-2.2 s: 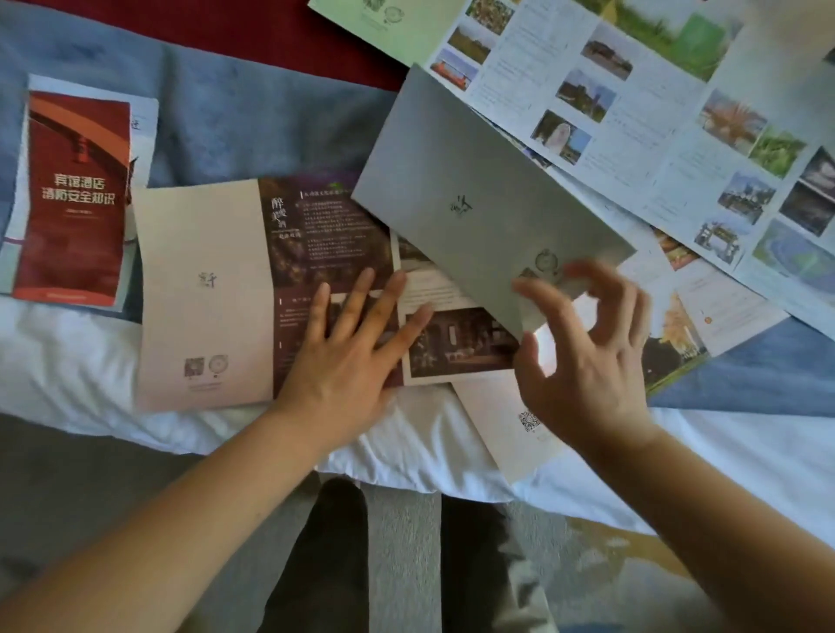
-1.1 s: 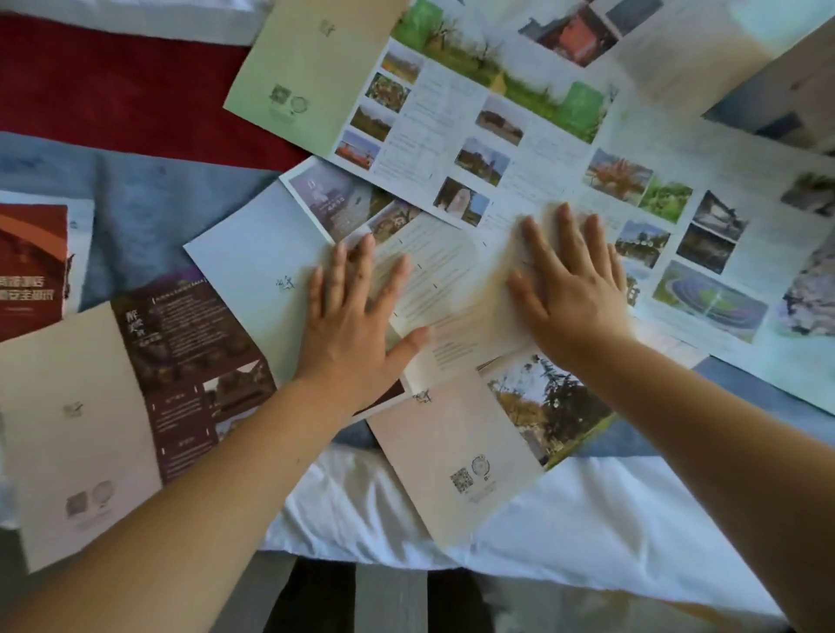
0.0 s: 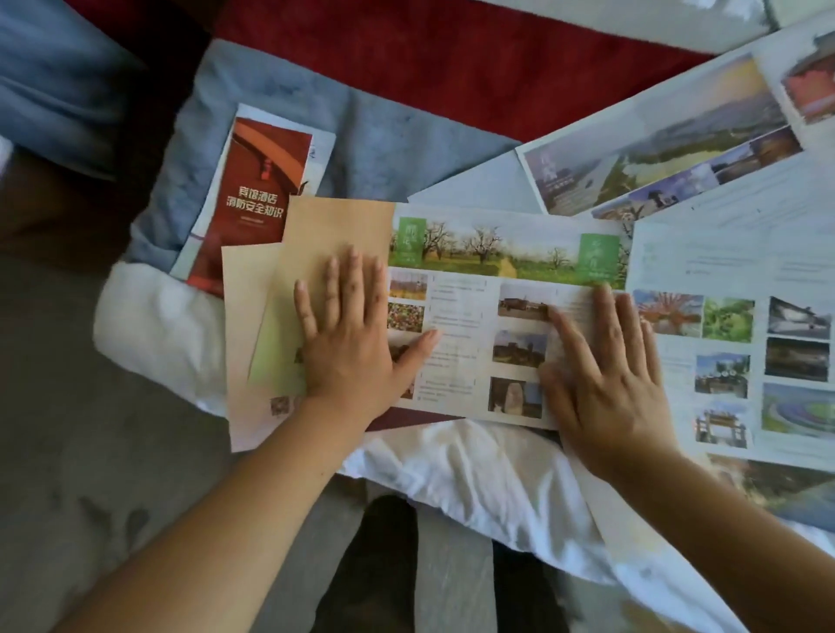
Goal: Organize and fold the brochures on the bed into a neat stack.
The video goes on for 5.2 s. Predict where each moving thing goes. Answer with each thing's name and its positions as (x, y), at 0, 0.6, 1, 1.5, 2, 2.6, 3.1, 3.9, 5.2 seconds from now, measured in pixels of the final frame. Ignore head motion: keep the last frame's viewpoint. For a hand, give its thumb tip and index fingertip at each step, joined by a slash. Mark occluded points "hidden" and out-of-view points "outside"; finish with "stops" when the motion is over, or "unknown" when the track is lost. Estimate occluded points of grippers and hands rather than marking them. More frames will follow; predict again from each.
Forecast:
green and tan brochure with blossom cover: (613, 333) (489, 332) (548, 332) (763, 341) (833, 336) (754, 323) (520, 299) (537, 311) (804, 332)
left hand: (432, 329)/(372, 259) (370, 342)/(306, 271) (431, 350)/(379, 257) (534, 359)/(507, 253) (591, 371)/(582, 274) (598, 350)/(568, 277) (420, 327)/(388, 259) (417, 314)/(383, 244) (681, 358)/(662, 279)
right hand: (553, 365)/(565, 307) (479, 349)/(489, 291) (519, 342)/(552, 278) (687, 372)/(730, 312) (686, 368)/(732, 313) (666, 365)/(720, 308) (580, 336)/(617, 273) (592, 331)/(628, 272) (766, 375)/(786, 316)

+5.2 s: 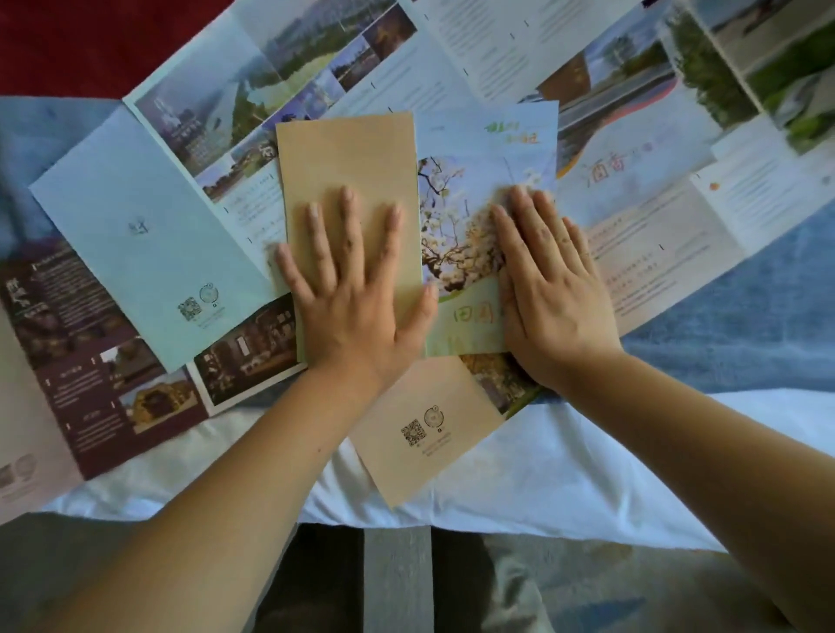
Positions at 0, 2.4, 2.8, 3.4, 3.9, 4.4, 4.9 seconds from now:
green and tan brochure with blossom cover: (420, 235) (269, 237) (303, 257) (305, 264) (143, 283) outside outside
beige and maroon brochure: (196, 372) (196, 372) (196, 372) (196, 372) (196, 372) (174, 358) (219, 384)
left hand: (431, 283)/(387, 206) (238, 280)/(275, 262) (287, 321)/(268, 262) (293, 319)/(279, 261) (82, 317)/(48, 251) outside outside
right hand: (514, 271)/(513, 205) (268, 279)/(281, 207) (306, 308)/(297, 236) (315, 309)/(354, 231) (231, 357)/(221, 285) (249, 319)/(257, 250) (195, 247)/(135, 182)

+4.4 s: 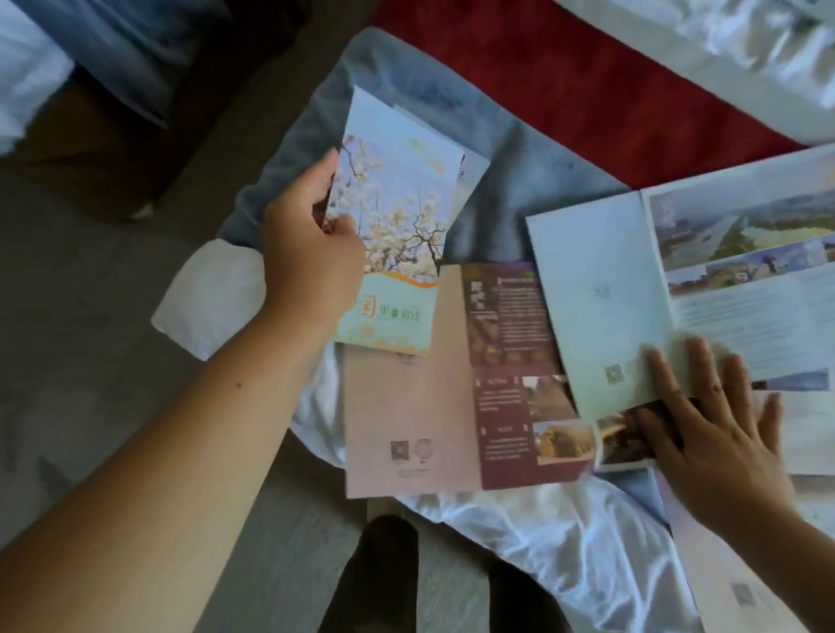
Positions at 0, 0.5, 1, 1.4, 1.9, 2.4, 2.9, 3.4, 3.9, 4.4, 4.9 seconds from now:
green and tan brochure with blossom cover: (391, 224) (392, 212) (397, 212) (380, 197) (391, 212) (389, 208) (391, 215) stops
light blue brochure with horse statue cover: (705, 281) (705, 281) (705, 281) (705, 281) (705, 281) (705, 281) (705, 281) outside outside outside (774, 393)
beige and maroon brochure: (509, 385) (643, 472) stops
left hand: (339, 218)/(343, 153) (337, 191)/(336, 134) (351, 191)/(354, 139) (401, 282)/(383, 215) (407, 312)/(388, 230) (403, 301)/(387, 225) (660, 423)/(658, 360) (774, 390)/(738, 319) (754, 340)/(652, 255) (612, 323)/(547, 227) (576, 343)/(519, 244)
right hand: (641, 410)/(656, 352) (652, 336)/(634, 262) (404, 259)/(401, 207) (391, 247)/(403, 161) (411, 256)/(382, 179) (408, 257)/(386, 194) (780, 327)/(797, 270) outside (742, 458)/(708, 401) outside (779, 422)/(813, 364)

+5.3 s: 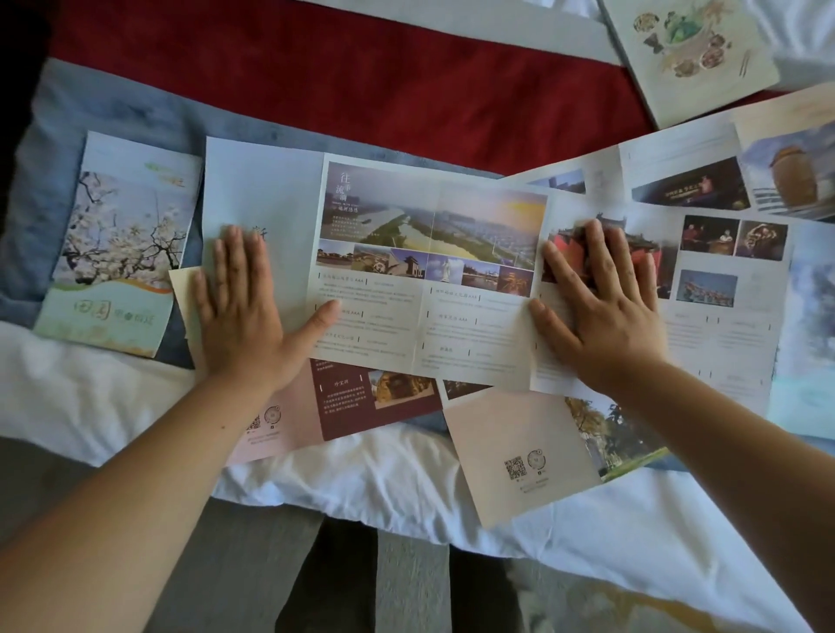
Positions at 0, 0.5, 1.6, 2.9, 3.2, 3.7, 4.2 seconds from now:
light blue brochure with horse statue cover: (538, 290) (540, 293) (572, 298) (688, 315) (546, 298) (473, 294) (491, 298)
left hand: (333, 301)/(246, 231) (334, 296)/(266, 230) (369, 306)/(289, 237) (593, 348)/(567, 273) (456, 338)/(426, 263) (347, 317)/(293, 251) (372, 324)/(311, 250)
right hand: (538, 301)/(555, 242) (537, 307)/(564, 255) (467, 310)/(484, 256) (663, 343)/(694, 288) (568, 344)/(575, 289) (505, 332)/(516, 275) (480, 339)/(505, 277)

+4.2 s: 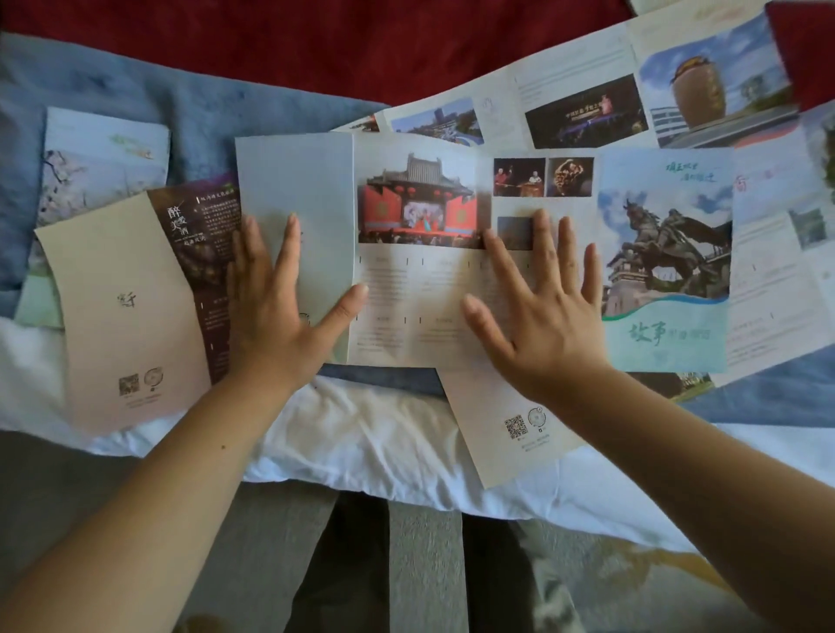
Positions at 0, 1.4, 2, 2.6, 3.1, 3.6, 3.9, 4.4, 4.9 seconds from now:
light blue brochure with horse statue cover: (485, 257) (656, 271) (693, 275) (690, 275) (615, 246) (407, 281) (395, 275) (380, 288) (371, 288)
left hand: (358, 287)/(289, 215) (585, 321)/(541, 218) (654, 319)/(614, 245) (685, 321)/(590, 234) (625, 293)/(595, 231) (365, 304)/(342, 235) (393, 319)/(371, 269) (362, 318)/(331, 257) (358, 312)/(349, 263)
right hand: (473, 296)/(496, 229) (654, 292)/(657, 240) (692, 317)/(708, 263) (681, 309)/(735, 253) (595, 299)/(599, 237) (422, 318)/(413, 261) (415, 323)/(410, 269) (427, 321)/(412, 271) (425, 317)/(412, 271)

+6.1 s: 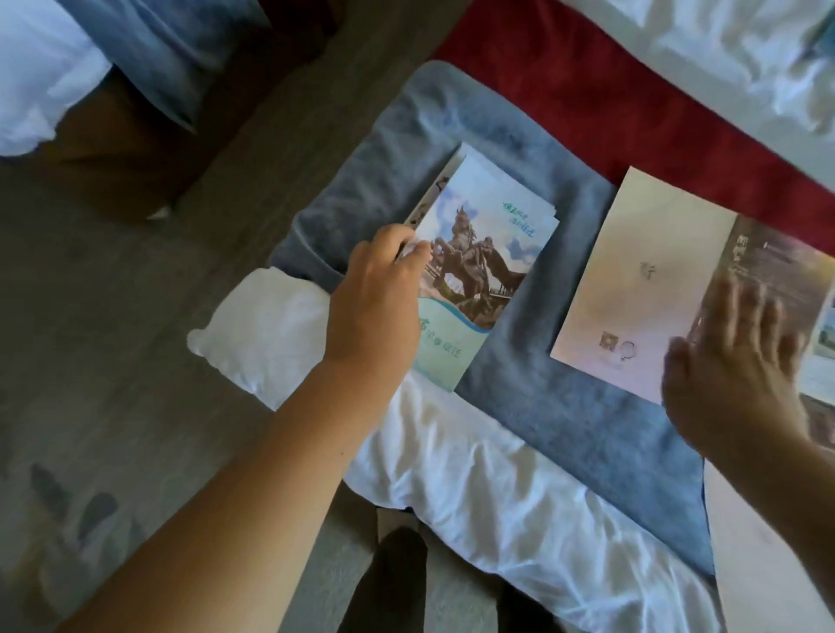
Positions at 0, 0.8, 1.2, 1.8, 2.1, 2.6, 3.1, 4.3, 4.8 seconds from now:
light blue brochure with horse statue cover: (463, 270) (451, 249) (452, 249) stops
beige and maroon brochure: (718, 300) (727, 325) (727, 325) (727, 325) (727, 325) outside (792, 421) (769, 461) outside
left hand: (409, 296)/(417, 239) (460, 329)/(423, 242) (439, 323)/(421, 256) (442, 311)/(413, 255) (454, 332)/(417, 244) (682, 395)/(687, 327) (761, 466)/(732, 373) (690, 460)/(633, 360) (796, 534)/(816, 439)
right hand: (685, 343)/(738, 290) (442, 272)/(470, 238) (435, 283)/(440, 217) (454, 295)/(441, 224) (454, 301)/(452, 217) outside (829, 495)/outside (717, 503)/(753, 448) outside

